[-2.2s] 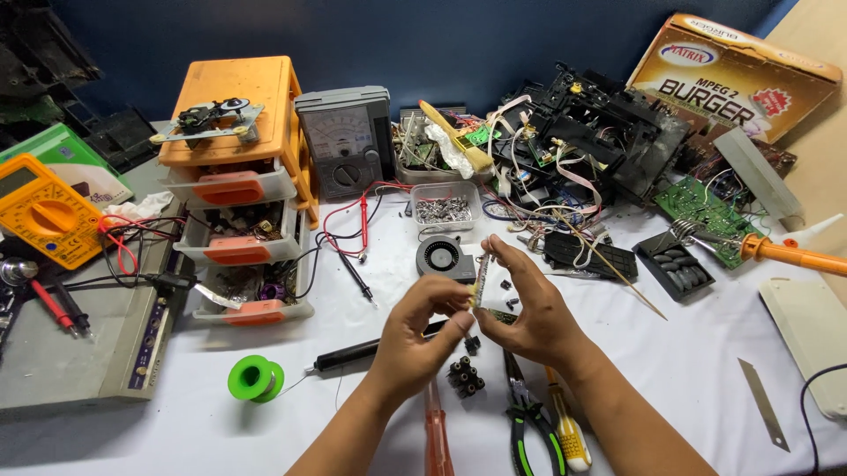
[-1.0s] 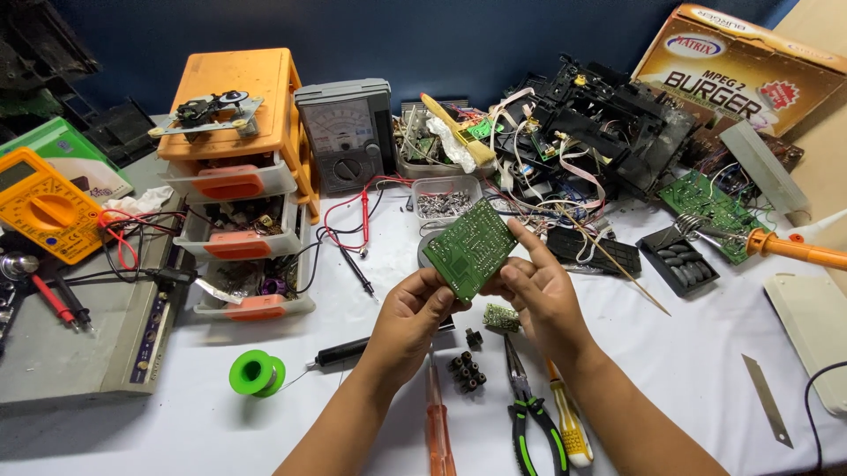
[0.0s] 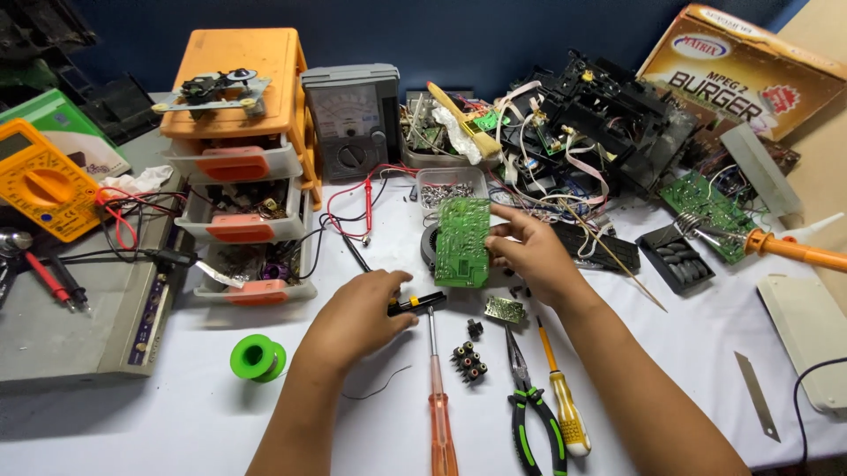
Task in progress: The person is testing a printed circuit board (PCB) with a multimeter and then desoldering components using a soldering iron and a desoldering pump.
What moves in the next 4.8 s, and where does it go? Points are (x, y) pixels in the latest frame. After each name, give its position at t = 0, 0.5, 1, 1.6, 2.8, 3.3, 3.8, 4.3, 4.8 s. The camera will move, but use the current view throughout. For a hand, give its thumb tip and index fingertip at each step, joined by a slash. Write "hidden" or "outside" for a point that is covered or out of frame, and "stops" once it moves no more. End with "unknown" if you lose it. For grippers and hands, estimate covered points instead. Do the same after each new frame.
black and yellow desoldering pump: (389, 311) (376, 295) (354, 240) (368, 230) (362, 236) (417, 192) (417, 178) (407, 185) (404, 184)
orange soldering iron: (768, 243) (768, 243) (768, 243) (768, 243) (834, 236) (615, 243) (577, 283) (569, 287) (566, 287)
left hand: (406, 320)/(408, 281) (399, 306)/(408, 276) (377, 240)/(366, 214) (360, 238)/(353, 214) (362, 242)/(349, 212) (403, 230)/(409, 210) (409, 236)/(409, 209) (402, 235)/(401, 209) (402, 235)/(400, 209)
right hand: (489, 241)/(491, 207) (475, 237)/(473, 210) (497, 228)/(495, 204) (741, 304)/(756, 317) (840, 251)/(824, 246) (612, 249)/(612, 235) (580, 288)/(576, 280) (572, 291)/(569, 284) (570, 291)/(566, 284)

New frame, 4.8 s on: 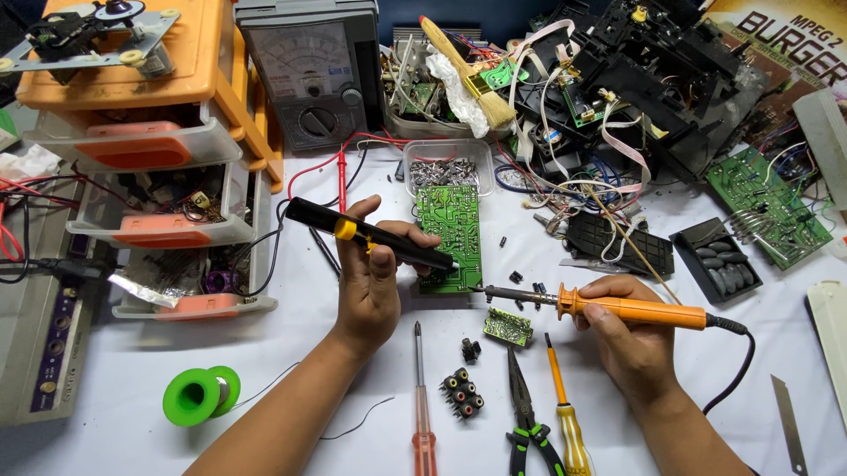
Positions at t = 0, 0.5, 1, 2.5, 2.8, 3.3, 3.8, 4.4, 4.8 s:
large green circuit board: (449, 238) (449, 238) (449, 238) (449, 238) (448, 235) (435, 272) stops
black and yellow desoldering pump: (371, 235) (370, 236) (370, 239) (419, 308) (416, 312) (319, 227) (365, 117) (392, 100) (377, 95)
orange soldering iron: (589, 305) (587, 306) (588, 305) (587, 306) (588, 305) (614, 300) (624, 299) stops
left hand: (381, 253)/(381, 208) (381, 251)/(380, 208) (382, 258)/(381, 215) (449, 328)/(445, 290) (443, 326)/(442, 293) (337, 239)/(308, 186) (256, 82)/(370, 127) (378, 83)/(401, 105) (355, 75)/(394, 95)
right hand: (592, 307)/(587, 296) (591, 308)/(585, 296) (591, 307)/(585, 295) (589, 306)/(582, 294) (592, 305)/(584, 294) (618, 303)/(612, 290) (624, 299)/(619, 288) stops

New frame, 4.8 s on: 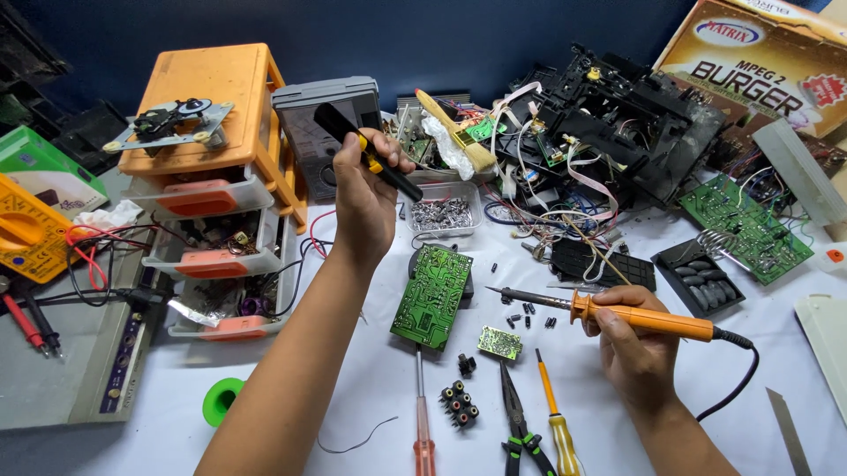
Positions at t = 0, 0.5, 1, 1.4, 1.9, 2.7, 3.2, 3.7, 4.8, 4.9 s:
large green circuit board: (431, 296) (431, 296) (431, 296) (431, 296) (431, 296) (440, 291) (450, 245) (467, 286) (437, 287) (437, 287)
black and yellow desoldering pump: (369, 153) (343, 191) (311, 205) (316, 206) (264, 204) (413, 287) (433, 245) (449, 292) (392, 240) (352, 242)
orange soldering iron: (600, 311) (639, 268) (472, 213) (457, 208) (458, 173) (655, 218) (649, 234) (652, 240) (640, 241) (633, 245)
black blower fan: (441, 278) (441, 278) (441, 278) (441, 278) (441, 278) (448, 285) (452, 289) (439, 274) (450, 309) (450, 309)
left hand: (352, 141)/(383, 153) (294, 168)/(329, 183) (260, 188)/(292, 204) (267, 190)/(297, 203) (206, 192)/(253, 205) (468, 313)/(425, 280) (473, 277)/(441, 242) (487, 324)/(460, 290) (406, 252)/(398, 245) (363, 235)/(373, 236)
right hand: (603, 314)/(599, 302) (630, 286)/(630, 277) (438, 251)/(447, 230) (423, 238)/(428, 223) (445, 199)/(437, 191) (614, 238)/(628, 233) (616, 253)/(627, 249) (622, 259)/(634, 253) (623, 263)/(633, 249) (625, 263)/(634, 245)

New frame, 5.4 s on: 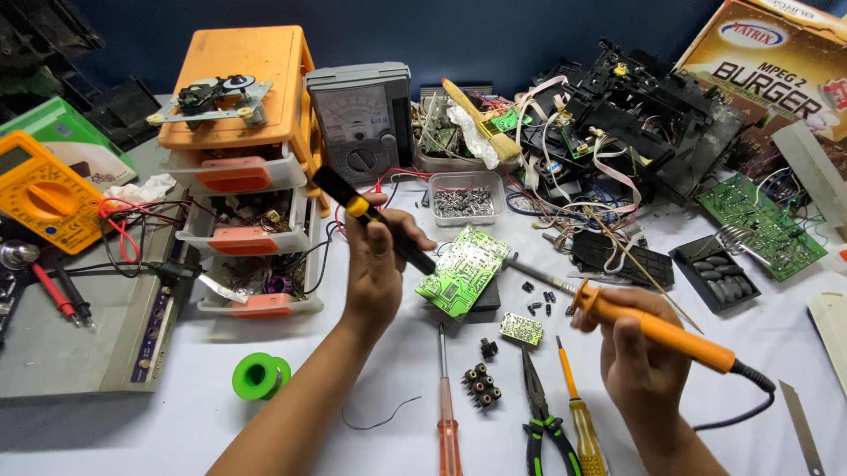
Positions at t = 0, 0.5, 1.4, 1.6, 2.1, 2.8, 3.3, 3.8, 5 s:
black and yellow desoldering pump: (376, 222) (390, 230) (396, 230) (397, 229) (392, 233) (372, 279) (379, 282) (380, 282) (367, 290)
orange soldering iron: (609, 311) (581, 333) (561, 332) stops
left hand: (378, 229)/(389, 207) (392, 235)/(404, 217) (400, 237)/(414, 221) (401, 235)/(416, 220) (394, 239)/(409, 225) (378, 290)/(382, 265) (388, 291)/(390, 269) (389, 289)/(392, 269) (379, 296)/(373, 267)
right hand: (627, 324)/(609, 296) (598, 332)/(580, 323) (571, 327)/(558, 323) stops

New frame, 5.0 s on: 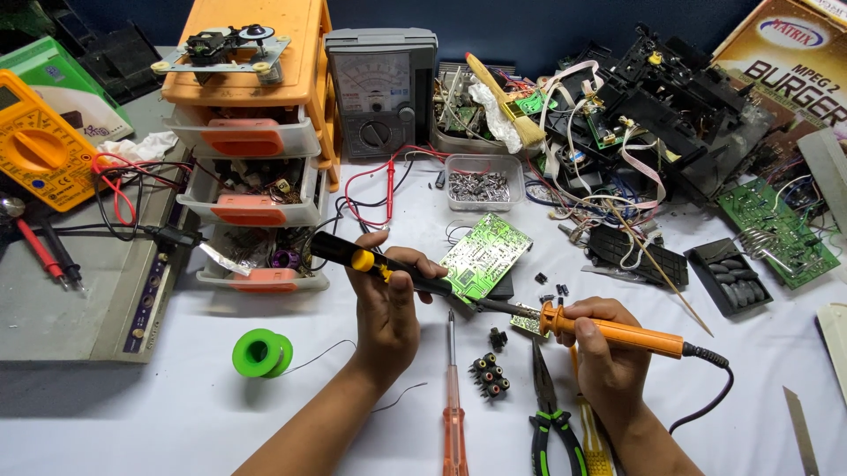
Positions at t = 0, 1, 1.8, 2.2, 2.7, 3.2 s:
black and yellow desoldering pump: (385, 268) (407, 276) (359, 235) (441, 142) (454, 112) (439, 110)
orange soldering iron: (573, 324) (572, 324) (619, 321) (634, 318) stops
left hand: (399, 276)/(391, 244) (422, 285)/(419, 262) (373, 241)/(367, 210) (406, 110)/(444, 135) (449, 93)/(461, 109) (443, 99)/(448, 97)
right hand: (582, 321)/(568, 317) (582, 321)/(568, 317) (629, 319)/(616, 313) (650, 317)/(636, 310) (641, 320)/(625, 312) (643, 319)/(628, 310)

